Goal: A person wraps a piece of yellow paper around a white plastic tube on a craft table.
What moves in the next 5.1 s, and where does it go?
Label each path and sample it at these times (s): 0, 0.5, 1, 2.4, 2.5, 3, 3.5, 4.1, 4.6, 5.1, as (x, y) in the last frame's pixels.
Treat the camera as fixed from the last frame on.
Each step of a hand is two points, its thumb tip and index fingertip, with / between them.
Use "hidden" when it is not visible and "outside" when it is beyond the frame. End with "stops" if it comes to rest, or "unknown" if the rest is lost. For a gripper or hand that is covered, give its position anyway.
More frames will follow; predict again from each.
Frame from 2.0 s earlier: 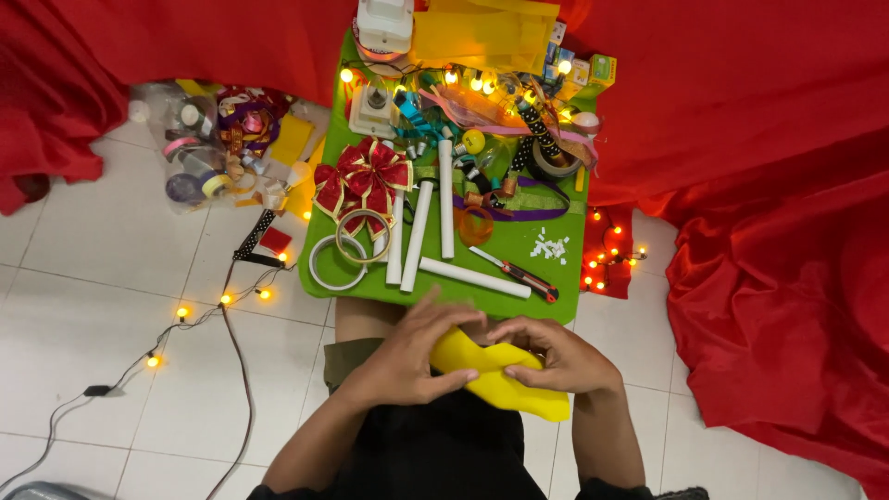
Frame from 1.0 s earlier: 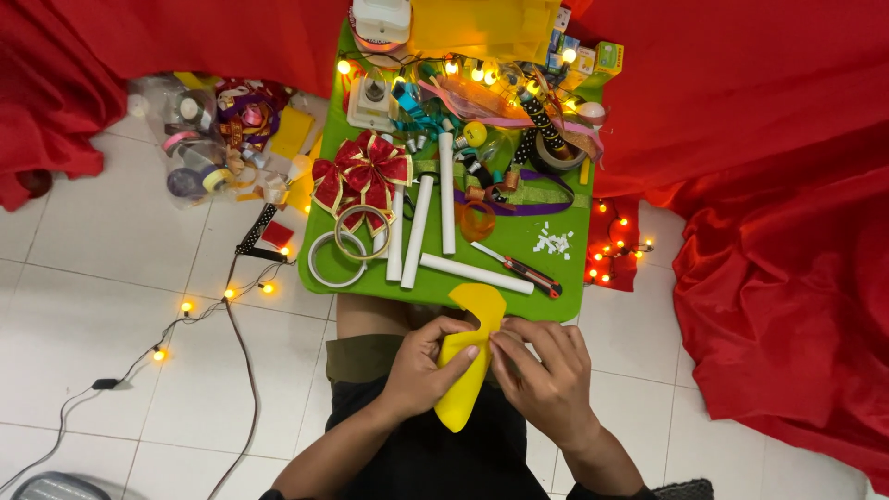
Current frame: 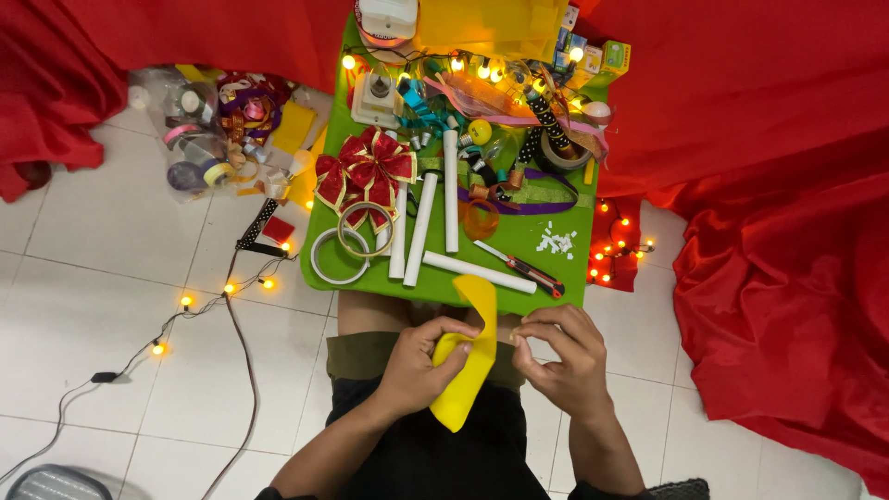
yellow paper sheet: (465, 356) (466, 362) (446, 352) (437, 349) stops
left hand: (464, 353)/(474, 338) (460, 350)/(466, 335) (441, 340)/(443, 324) (430, 338)/(432, 320) stops
right hand: (518, 339)/(521, 330) (537, 307)/(531, 295) (587, 264)/(587, 243) (592, 246)/(591, 232) (583, 249)/(586, 237) (581, 256)/(590, 245) (592, 253)/(593, 239) (597, 250)/(595, 237) (572, 256)/(579, 241) (583, 250)/(583, 233)

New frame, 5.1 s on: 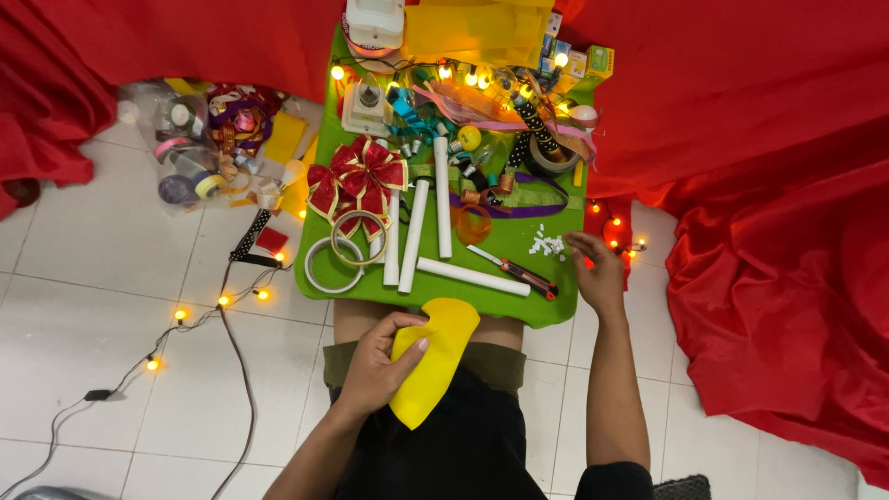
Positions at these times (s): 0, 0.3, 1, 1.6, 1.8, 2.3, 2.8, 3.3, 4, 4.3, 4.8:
yellow paper sheet: (433, 361) (434, 362) (428, 367) (419, 366) (416, 359) (417, 354) (419, 351) (419, 351) (418, 353) (416, 357) (424, 363)
right hand: (574, 254)/(574, 236) (567, 255)/(580, 239) (527, 244)/(524, 232) (467, 179)/(465, 164) (467, 180)/(463, 166) (465, 176)/(462, 162) (465, 171)/(461, 165) (460, 168)/(462, 166) (465, 174)/(467, 172) (508, 184)/(510, 178) (571, 260)/(570, 256)

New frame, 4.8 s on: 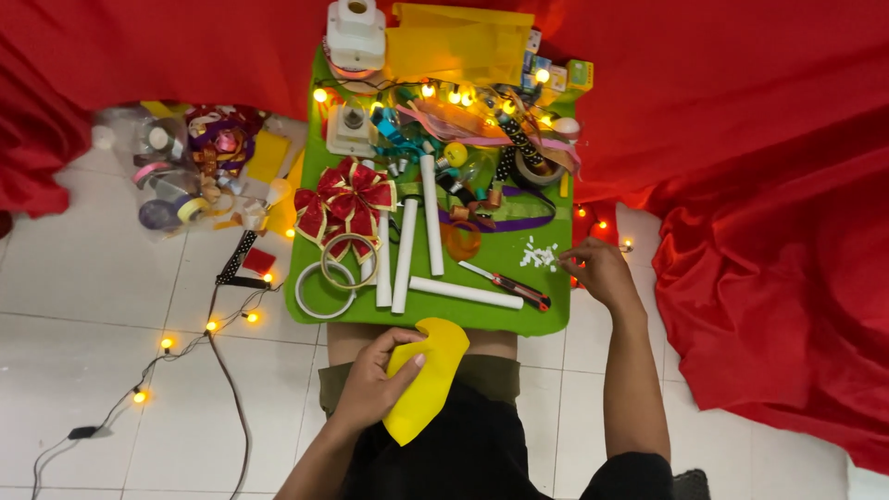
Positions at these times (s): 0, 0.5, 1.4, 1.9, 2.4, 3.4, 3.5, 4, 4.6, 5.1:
yellow paper sheet: (425, 379) (432, 388) (468, 384) (477, 337) (495, 329) (461, 320) (465, 318) (471, 313) (500, 310) (503, 311)
left hand: (420, 362)/(423, 345) (426, 370)/(429, 353) (454, 384)/(461, 368) (432, 385)/(429, 375) (432, 372)/(426, 367) (383, 310)/(373, 302) (388, 315)/(386, 309) (399, 261)/(403, 257) (420, 327)/(426, 320) (447, 335)/(458, 326)
right hand: (564, 265)/(563, 260) (569, 263)/(573, 259) (509, 355)/(478, 337) (527, 314)/(511, 296) (568, 317)/(560, 290) (537, 333)/(561, 309) (541, 324)/(552, 314) (546, 317)/(546, 304) (577, 312)/(574, 298) (572, 311)/(581, 296)

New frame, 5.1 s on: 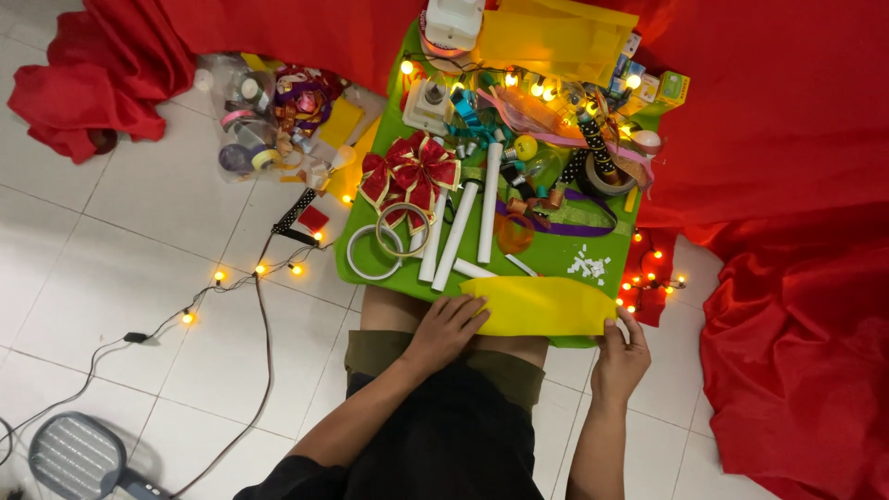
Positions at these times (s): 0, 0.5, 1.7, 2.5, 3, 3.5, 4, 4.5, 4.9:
yellow paper sheet: (538, 307) (533, 324) (430, 350) (476, 313) (480, 315) (521, 317) (532, 332) (521, 319) (514, 305)
white plastic tube: (476, 271) (476, 271) (523, 282) (592, 289) (581, 287) (611, 204) (633, 240) (618, 315) (566, 360)
red and black utility knife: (522, 267) (522, 267) (522, 267) (555, 276) (567, 281) (579, 213) (589, 222) stops
left hand: (477, 319)/(491, 311) (461, 318)/(479, 303) (392, 317)/(413, 297) (425, 288)/(433, 265) (428, 288)/(434, 266) (466, 296)/(475, 272) (484, 300)/(495, 267) (472, 296)/(477, 264) (456, 291)/(459, 262)
right hand: (609, 322)/(621, 309) (605, 337)/(611, 326) (524, 309)/(522, 291) (563, 320)/(580, 318) (569, 314)/(572, 309) (605, 239)/(606, 231) (584, 268)/(596, 264) (572, 321)/(584, 322) (531, 338)/(538, 353)

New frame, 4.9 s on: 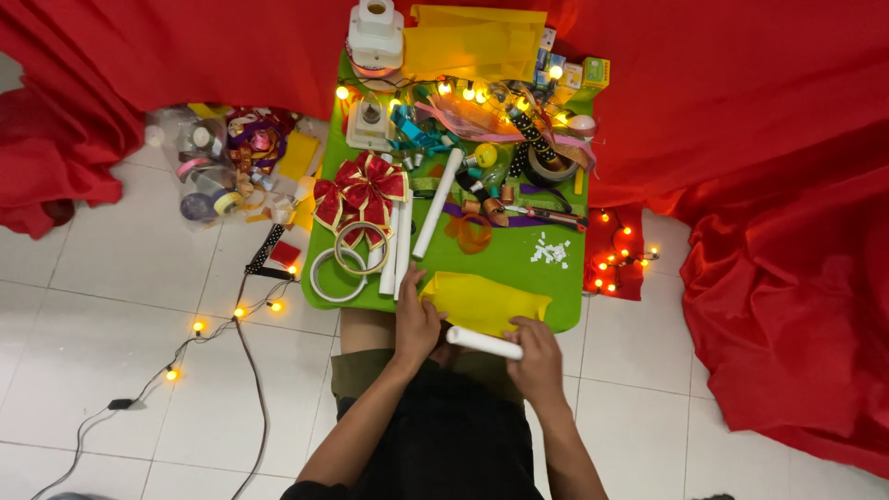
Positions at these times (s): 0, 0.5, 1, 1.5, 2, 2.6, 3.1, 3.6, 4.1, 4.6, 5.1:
yellow paper sheet: (485, 303) (488, 291) (473, 288) (478, 289) (485, 285) stops
white plastic tube: (486, 344) (479, 314) (532, 297) (463, 269) (486, 291) (478, 300) stops
left hand: (426, 298)/(425, 269) (431, 298)/(442, 291) (429, 304)/(435, 297) (426, 299)/(429, 291) (433, 298)/(426, 294) (436, 309)/(431, 282) (437, 310)/(434, 277) (434, 312)/(437, 283) (392, 314)/(401, 308) (367, 283)/(361, 281) (362, 278)/(361, 279)
right hand: (506, 332)/(514, 346) (511, 323)/(511, 316) (500, 304)/(505, 299) (467, 292)/(466, 273) (511, 307)/(506, 289) (507, 315)/(497, 296) (508, 315)/(496, 293) (506, 316)/(497, 298) (502, 312)/(492, 292) (502, 308)/(493, 296) (515, 308)/(507, 298)

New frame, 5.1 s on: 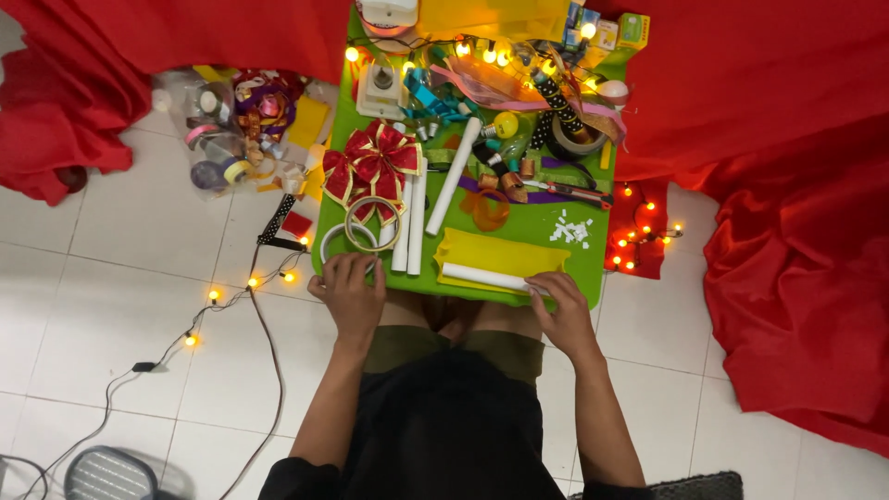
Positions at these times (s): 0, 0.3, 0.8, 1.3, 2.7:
left hand: (376, 258)/(375, 258) (379, 260)/(378, 262) (479, 322)/(482, 320) (490, 326)/(491, 325) (484, 314)/(499, 293)
right hand: (534, 290)/(526, 280) (535, 294)/(527, 284) (500, 326)/(492, 318) (495, 329)/(496, 323) (517, 302)/(525, 292)

